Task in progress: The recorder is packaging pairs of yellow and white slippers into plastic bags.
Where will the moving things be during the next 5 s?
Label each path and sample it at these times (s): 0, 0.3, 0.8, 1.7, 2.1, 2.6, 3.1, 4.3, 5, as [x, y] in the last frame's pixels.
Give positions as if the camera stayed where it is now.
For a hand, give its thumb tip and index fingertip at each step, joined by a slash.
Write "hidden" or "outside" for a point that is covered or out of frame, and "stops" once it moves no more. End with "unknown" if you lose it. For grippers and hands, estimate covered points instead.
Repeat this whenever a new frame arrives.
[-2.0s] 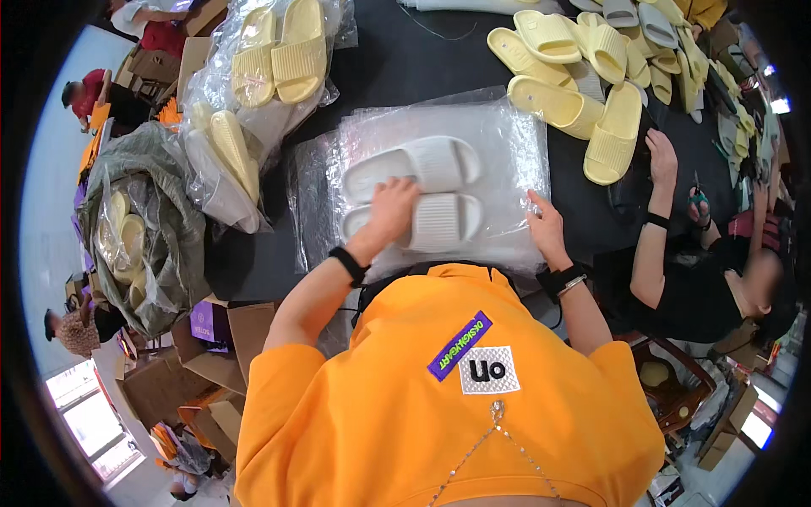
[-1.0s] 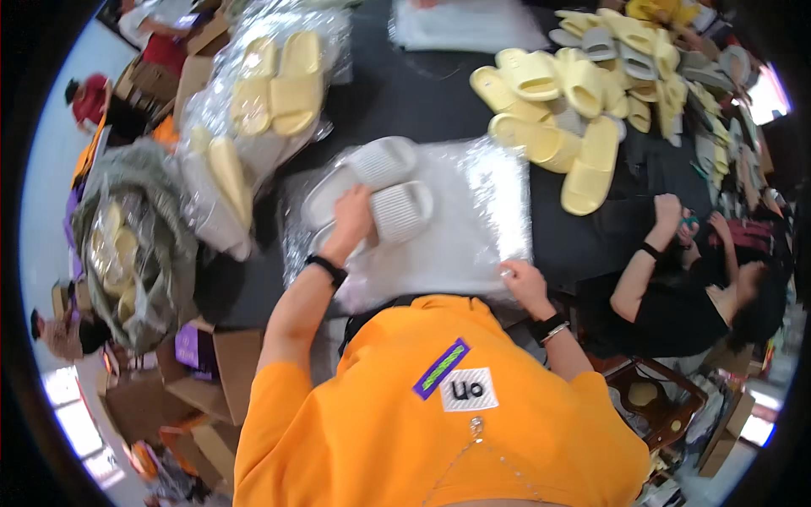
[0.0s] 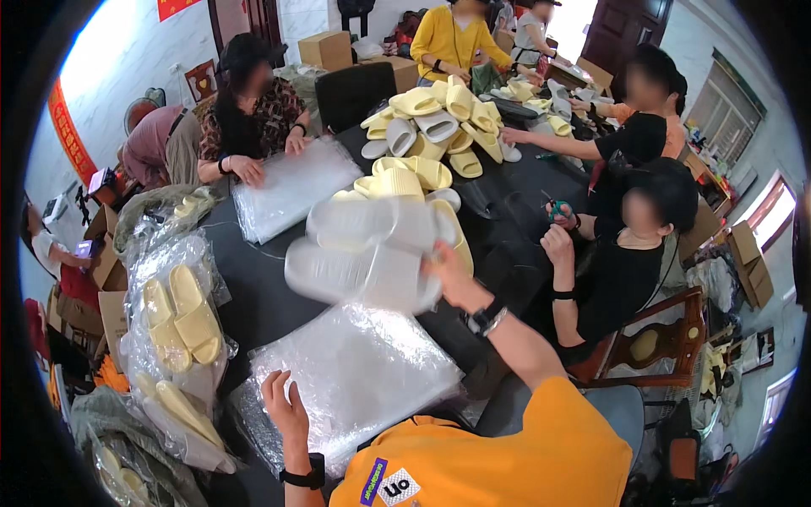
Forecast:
pair of white slippers: [370, 253] [413, 194] [425, 219] stops
pair of white slippers: [181, 435] [181, 435] [181, 435] [181, 435] [182, 435] [189, 430] [278, 372] [320, 360] [334, 382]
clear plastic bag: [181, 437] [181, 437] [181, 437] [181, 437] [183, 439] [185, 431] [275, 372] [321, 362] [341, 376]
left hand: [293, 386]/[290, 375] [306, 416]/[303, 407] [281, 447]/[279, 445] [270, 453]/[260, 453] [227, 451]/[205, 451] [203, 433]/[194, 436] [243, 389]/[245, 374] [293, 387]/[279, 384] [329, 419]/[323, 398]
right hand: [421, 265]/[424, 246] [414, 249]/[433, 217] [421, 335]/[421, 308] [409, 350]/[412, 311] [410, 340]/[414, 306] [421, 338]/[418, 310] [371, 371]/[360, 340] [372, 325]/[377, 326] [397, 353]/[396, 346]

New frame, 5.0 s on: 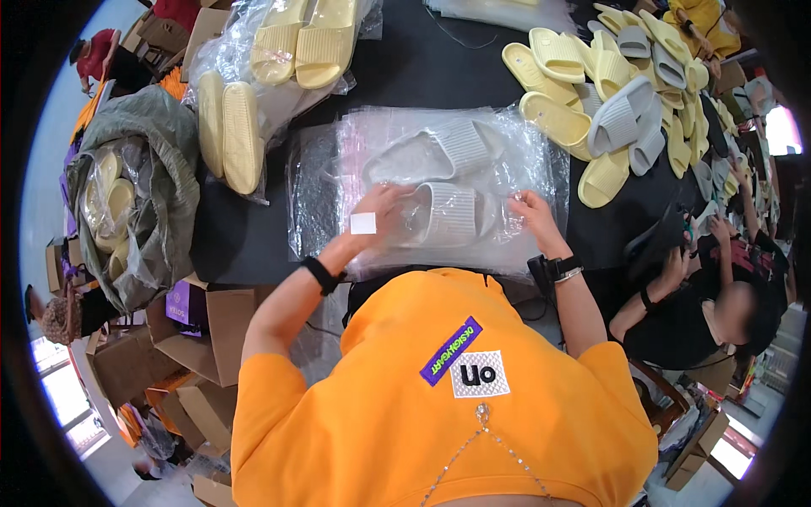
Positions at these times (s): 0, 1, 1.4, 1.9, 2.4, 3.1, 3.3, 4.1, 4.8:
pair of white slippers: [437, 181] [427, 187] [404, 187] [399, 183] [269, 121] [383, 140] [375, 132] [383, 146] [451, 157]
left hand: [399, 214]/[412, 190] [423, 195]/[431, 184] [394, 197]/[401, 177] [385, 187]/[392, 173] [252, 132]/[249, 115] [375, 148]/[379, 135] [368, 141]/[371, 128] [368, 161]/[373, 148] [442, 167]/[448, 157]
right hand: [511, 203]/[510, 196] [500, 188]/[495, 168] [518, 184]/[510, 188] [524, 207]/[520, 214] [539, 207]/[536, 214] [509, 227]/[509, 228] [510, 220]/[509, 221] [533, 232]/[532, 215] [527, 228]/[535, 205]

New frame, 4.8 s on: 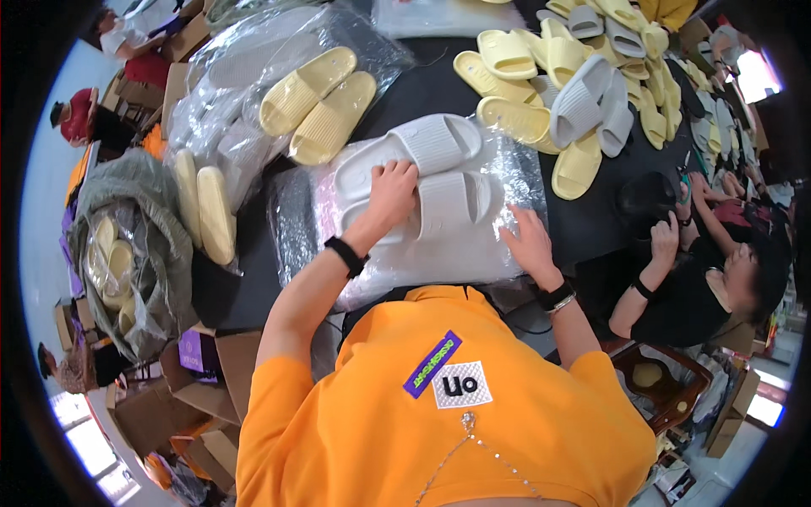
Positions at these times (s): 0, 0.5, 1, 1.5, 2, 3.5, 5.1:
pair of white slippers: [416, 177] [511, 122] [610, 66] [610, 66] [610, 66] [610, 66] hidden
pair of yellow slippers: [205, 209] [205, 209] [205, 209] [209, 197] [185, 220] [395, 188] [350, 223]
clear plastic bag: [207, 213] [207, 213] [207, 213] [209, 200] [178, 219] [392, 200] [406, 209]
left hand: [410, 189]/[414, 178] [410, 182]/[405, 150] [322, 196]/[319, 185] [249, 242]/[211, 237] [171, 241]/[178, 236] [298, 211]/[300, 210] [349, 236]/[347, 224]
right hand: [505, 233]/[509, 208] [553, 154]/[557, 136] [543, 160]/[544, 151] [529, 193]/[528, 182] [495, 195]/[492, 184] [491, 182]/[487, 186] [503, 215]/[502, 219]

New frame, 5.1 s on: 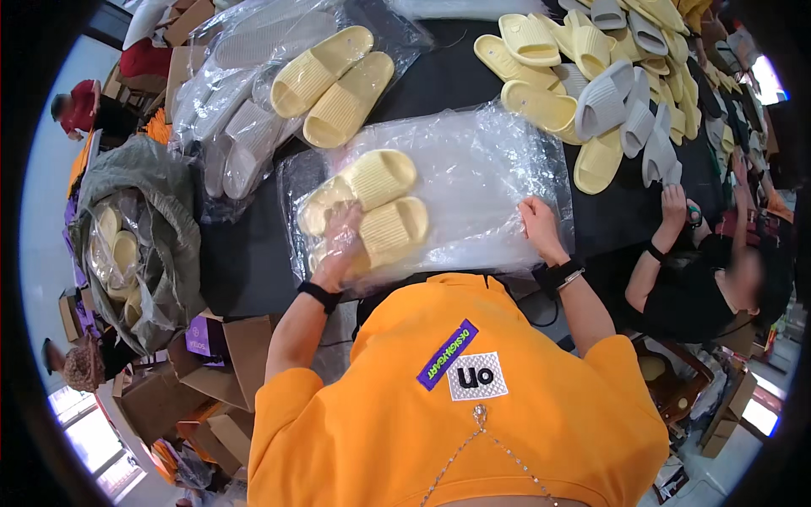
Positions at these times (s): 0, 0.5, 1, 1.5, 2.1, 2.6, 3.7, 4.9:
pair of yellow slippers: [365, 209] [288, 169] [374, 198] [377, 201] [381, 200] [461, 191] [316, 214] [621, 48]
clear plastic bag: [424, 196] [436, 189] [454, 190] [455, 188] [455, 190] [452, 197] [449, 188] [463, 186]
left hand: [363, 222]/[362, 210] [280, 188]/[271, 170] [373, 206]/[376, 194] [373, 208]/[379, 196] [373, 207]/[378, 193] [459, 192]/[468, 180] [310, 217]/[307, 211] [390, 198]/[394, 181]
right hand: [521, 205]/[520, 208] [515, 210]/[514, 210] [512, 234]/[514, 235] [493, 134]/[493, 141] [510, 191]/[516, 180] [506, 244]/[503, 238] [512, 231]/[511, 226] [614, 129]/[627, 124]

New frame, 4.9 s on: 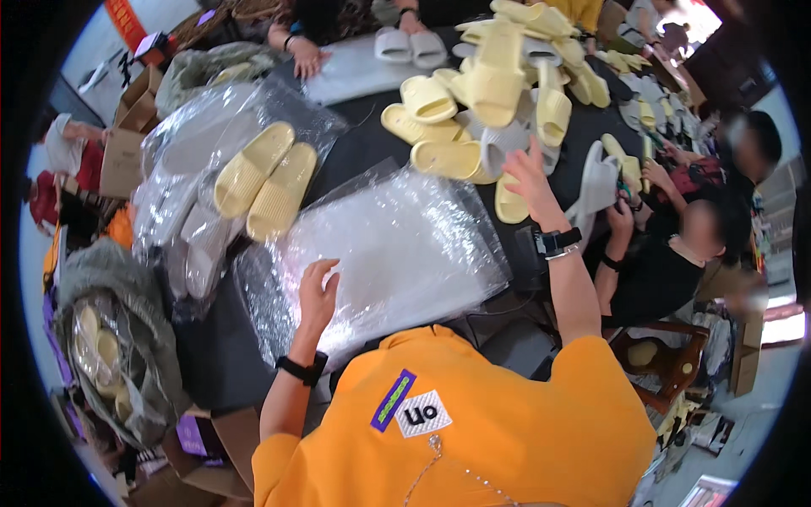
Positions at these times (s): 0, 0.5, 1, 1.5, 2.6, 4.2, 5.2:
pair of yellow slippers: [509, 79] [530, 90] [530, 90] [530, 90] [530, 90] [530, 90] hidden
pair of yellow slippers: [266, 180] [266, 180] [266, 180] [266, 180] [266, 180] [275, 182] [272, 137]
clear plastic bag: [393, 251] [379, 258] [381, 263] [366, 268] hidden hidden hidden
clear plastic bag: [279, 161] [279, 161] [279, 161] [279, 161] [279, 161] [284, 164] [273, 127]
stack of clear plastic bags: [387, 260] [381, 265] [383, 266] [369, 270] [385, 262] [331, 285] [328, 286]
left hand: [332, 276]/[332, 260] [312, 296]/[293, 279] [326, 288]/[288, 271] [309, 297]/[273, 286] [341, 300]/[325, 286] [300, 250]/[288, 230] [221, 162]/[222, 155]
right hand: [513, 157]/[528, 147] [455, 249]/[460, 229] [480, 258]/[481, 236] [448, 256]/[463, 225] [458, 256]/[457, 244] [403, 277]/[410, 243] [383, 329]/[363, 305]

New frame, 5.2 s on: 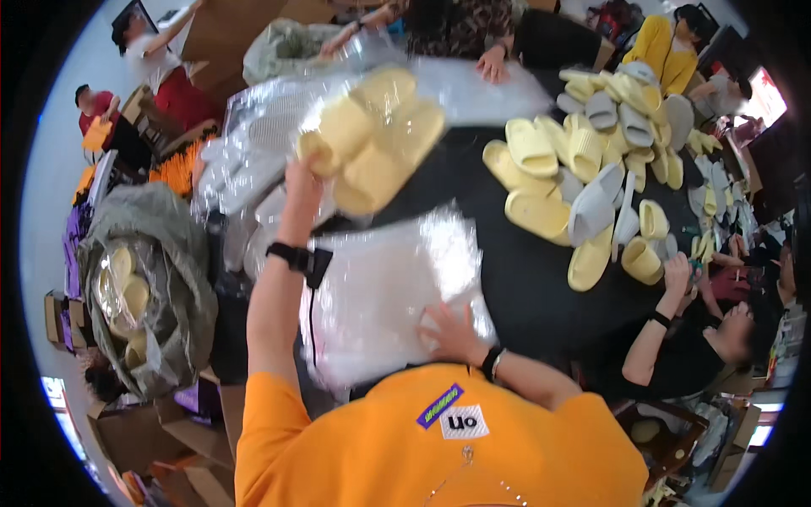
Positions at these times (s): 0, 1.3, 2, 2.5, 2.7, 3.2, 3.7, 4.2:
pair of yellow slippers: [371, 139] [408, 259] [419, 287] [416, 289] [377, 298] [347, 305] [273, 251] [408, 259]
clear plastic bag: [374, 129] [405, 255] [407, 296] [410, 293] [405, 296] [400, 305] [391, 297] [402, 302]
left hand: [318, 153]/[318, 145] [316, 243]/[299, 232] [377, 339]/[390, 319] [409, 298]/[417, 279] [379, 307]/[386, 292] [343, 313]/[348, 299] [272, 271]/[265, 258] [402, 263]/[409, 249]
right hand: [432, 355]/[420, 329] [441, 322]/[450, 299] [492, 301]/[491, 279] [483, 286]/[478, 281] [498, 287]/[498, 282] [500, 318]/[503, 301] [483, 325]/[479, 317] [470, 342]/[468, 337]

